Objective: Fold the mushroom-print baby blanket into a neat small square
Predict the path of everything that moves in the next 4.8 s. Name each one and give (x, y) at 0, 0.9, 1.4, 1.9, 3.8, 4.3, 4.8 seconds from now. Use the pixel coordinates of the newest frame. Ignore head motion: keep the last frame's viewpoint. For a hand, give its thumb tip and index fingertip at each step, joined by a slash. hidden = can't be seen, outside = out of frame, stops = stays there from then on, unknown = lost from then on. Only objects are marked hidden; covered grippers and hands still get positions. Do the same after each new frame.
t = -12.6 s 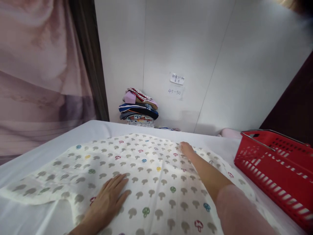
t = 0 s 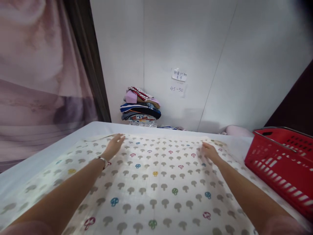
mushroom-print baby blanket: (155, 183) (150, 169) (149, 175) (150, 175) (141, 181) (141, 180) (136, 207)
left hand: (124, 137)/(123, 136) (152, 186)/(157, 182) (157, 223)/(163, 220) (158, 225)/(162, 220) unknown

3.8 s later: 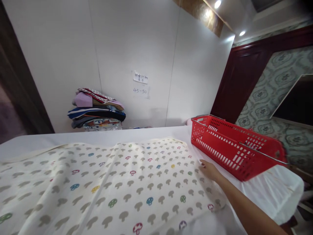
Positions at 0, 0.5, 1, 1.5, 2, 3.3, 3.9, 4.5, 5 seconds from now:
mushroom-print baby blanket: (104, 185) (103, 185) (92, 200) (86, 210) stops
right hand: (201, 167)/(199, 160) (186, 153)/(184, 144) (157, 202)/(145, 200) (135, 162)/(137, 157) (143, 159)/(143, 154) (140, 170)/(138, 156) (142, 169)/(139, 155) (138, 168)/(139, 155) (134, 167)/(135, 175)

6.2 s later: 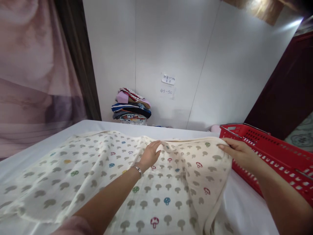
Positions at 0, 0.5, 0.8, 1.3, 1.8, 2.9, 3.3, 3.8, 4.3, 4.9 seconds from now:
mushroom-print baby blanket: (121, 171) (121, 171) (120, 170) (126, 185) (125, 179) (113, 206) (122, 193) (122, 188) (124, 185) (123, 185)
left hand: (159, 150)/(163, 143) (160, 149)/(161, 148) (156, 149)/(159, 147) (156, 148)/(155, 137) (152, 142)/(151, 142) (134, 175)/(135, 173) (171, 182)/(171, 179) (168, 172)/(166, 177) (169, 170)/(166, 176) (172, 174)/(167, 179)
right hand: (219, 146)/(213, 143) (231, 150)/(225, 147) (235, 155)/(229, 151) (237, 161)/(232, 154) (234, 153)/(229, 151) (214, 166)/(214, 169) (213, 166)/(211, 168) (213, 166)/(213, 170) (214, 163)/(216, 168) (219, 158)/(218, 162)

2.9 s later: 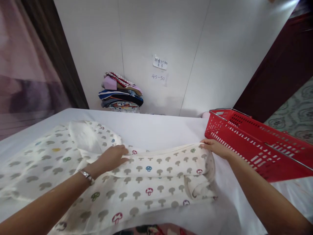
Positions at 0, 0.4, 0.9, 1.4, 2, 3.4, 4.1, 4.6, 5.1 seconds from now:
mushroom-print baby blanket: (110, 183) (117, 173) (116, 168) (118, 166) (118, 165) (109, 189) (107, 182) stops
left hand: (128, 158)/(129, 156) (162, 161)/(163, 159) (160, 153)/(158, 157) (161, 151)/(158, 156) (163, 153)/(159, 158) (126, 166)/(130, 163) (101, 156)/(106, 154) (103, 152)/(113, 143) (104, 149)/(108, 148)
right hand: (201, 145)/(200, 147) (200, 145)/(198, 147) (199, 145)/(199, 148) (201, 142)/(202, 147) (204, 138)/(204, 142) (177, 175)/(180, 180) (177, 182)/(179, 184) (177, 182)/(179, 187) (177, 180)/(177, 182)

